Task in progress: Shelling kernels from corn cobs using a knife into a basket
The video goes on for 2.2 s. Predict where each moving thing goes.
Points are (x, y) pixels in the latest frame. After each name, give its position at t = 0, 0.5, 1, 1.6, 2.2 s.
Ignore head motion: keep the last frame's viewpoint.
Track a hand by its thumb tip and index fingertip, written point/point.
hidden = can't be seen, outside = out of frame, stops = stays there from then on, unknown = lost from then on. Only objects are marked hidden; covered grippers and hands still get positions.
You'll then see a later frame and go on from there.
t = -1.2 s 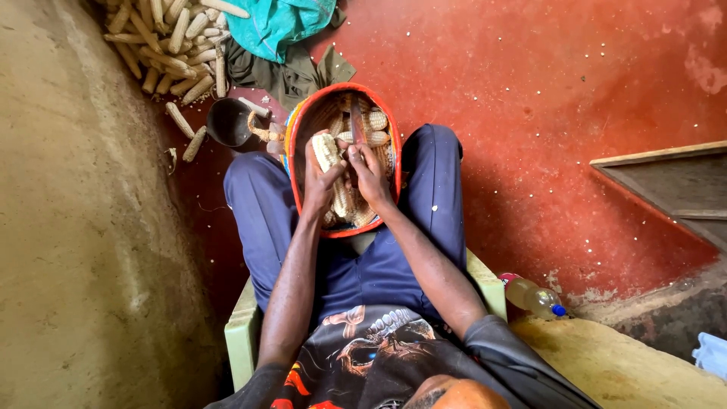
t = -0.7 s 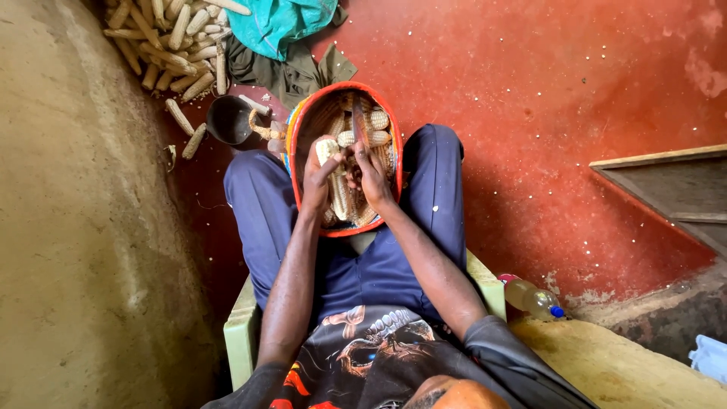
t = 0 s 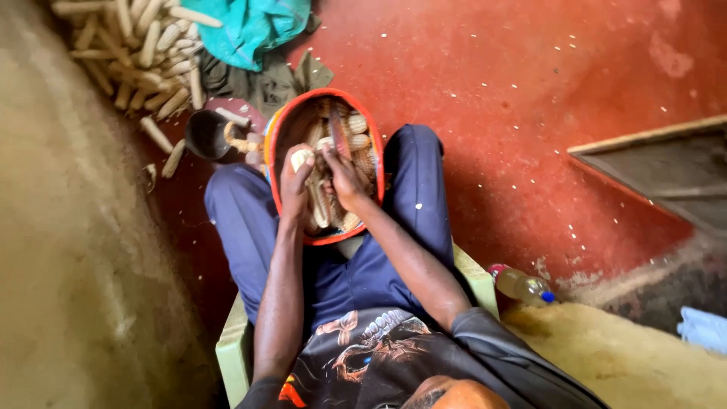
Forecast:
left hand: (305, 158)/(305, 149) (328, 165)/(318, 160) (323, 165)/(313, 161) (303, 159)/(307, 158) (308, 163)/(303, 150)

